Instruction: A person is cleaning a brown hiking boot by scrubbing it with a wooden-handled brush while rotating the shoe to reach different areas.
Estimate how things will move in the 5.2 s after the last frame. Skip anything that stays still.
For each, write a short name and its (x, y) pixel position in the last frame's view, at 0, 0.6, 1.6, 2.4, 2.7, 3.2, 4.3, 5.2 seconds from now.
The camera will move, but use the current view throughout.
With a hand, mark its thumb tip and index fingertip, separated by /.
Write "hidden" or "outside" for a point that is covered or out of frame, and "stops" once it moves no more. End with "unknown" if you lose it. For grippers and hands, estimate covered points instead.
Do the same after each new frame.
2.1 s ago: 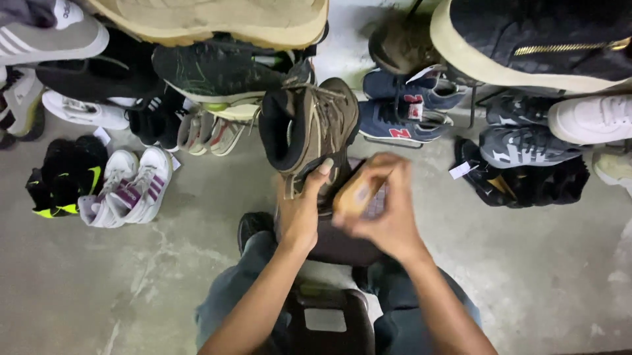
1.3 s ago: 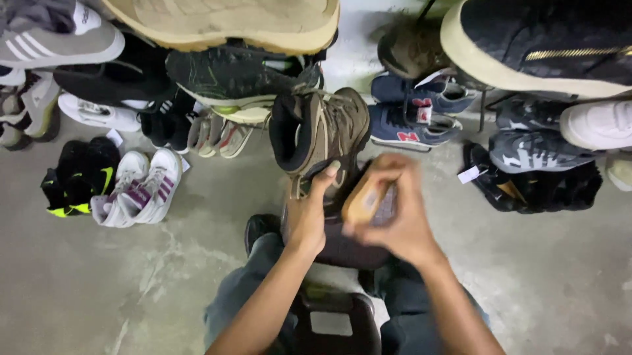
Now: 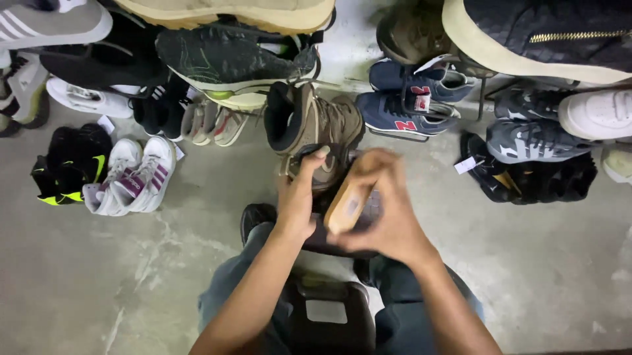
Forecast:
brown hiking boot: (313, 136) (316, 145) (314, 143) (318, 133) (319, 130) (326, 126) (326, 117) (342, 121)
wooden-handled shoe brush: (349, 201) (349, 200) (364, 169) (366, 161) (367, 160) (368, 153) (386, 145) (398, 142)
left hand: (320, 157)/(320, 144) (320, 161)/(326, 153) (335, 149)/(301, 145) (335, 165)/(315, 146) (348, 158)/(297, 130) (349, 172)/(312, 136) (326, 176)/(328, 177) (339, 185)/(339, 187)
right hand: (330, 241)/(351, 178) (335, 235)/(355, 173) (349, 177)/(371, 165) (355, 164)/(378, 160) (358, 157)/(376, 158) (359, 151)/(375, 148) (373, 144)/(398, 139) (400, 136)/(414, 130)

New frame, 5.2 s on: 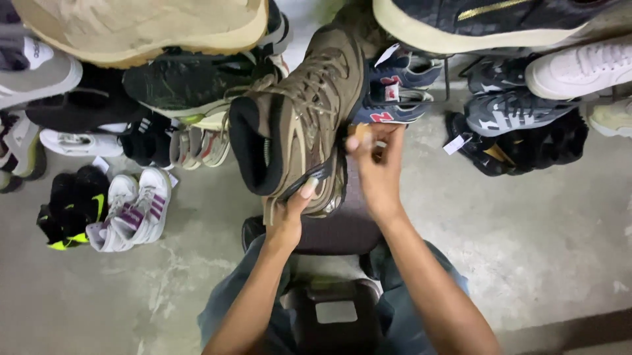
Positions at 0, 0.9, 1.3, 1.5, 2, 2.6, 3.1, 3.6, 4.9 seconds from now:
wooden-handled shoe brush: (357, 137) (356, 149) (355, 143) (354, 142) (354, 139) (359, 140) (363, 137) (368, 135) (374, 130)
left hand: (307, 188)/(311, 189) (313, 191)/(313, 176) (307, 189)/(307, 172) (306, 187)/(303, 176) (306, 193)/(317, 178) (310, 197)/(314, 192) (315, 200)/(316, 182) (327, 199)/(308, 181) (317, 200)/(313, 174)
right hand: (357, 131)/(372, 123) (361, 135)/(371, 134) (349, 140)/(364, 132) (359, 134)/(361, 140) (355, 132)/(363, 133) (347, 140)/(371, 132) (353, 136)/(381, 126) (358, 131)/(384, 127) (372, 127)/(391, 126)

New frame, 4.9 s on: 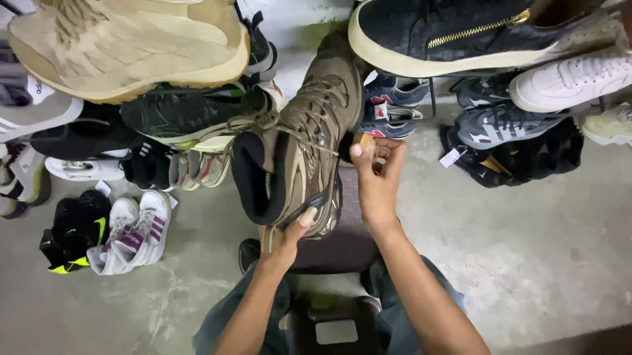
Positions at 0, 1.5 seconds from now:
right hand: (356, 143)/(376, 140) (369, 143)/(377, 144)

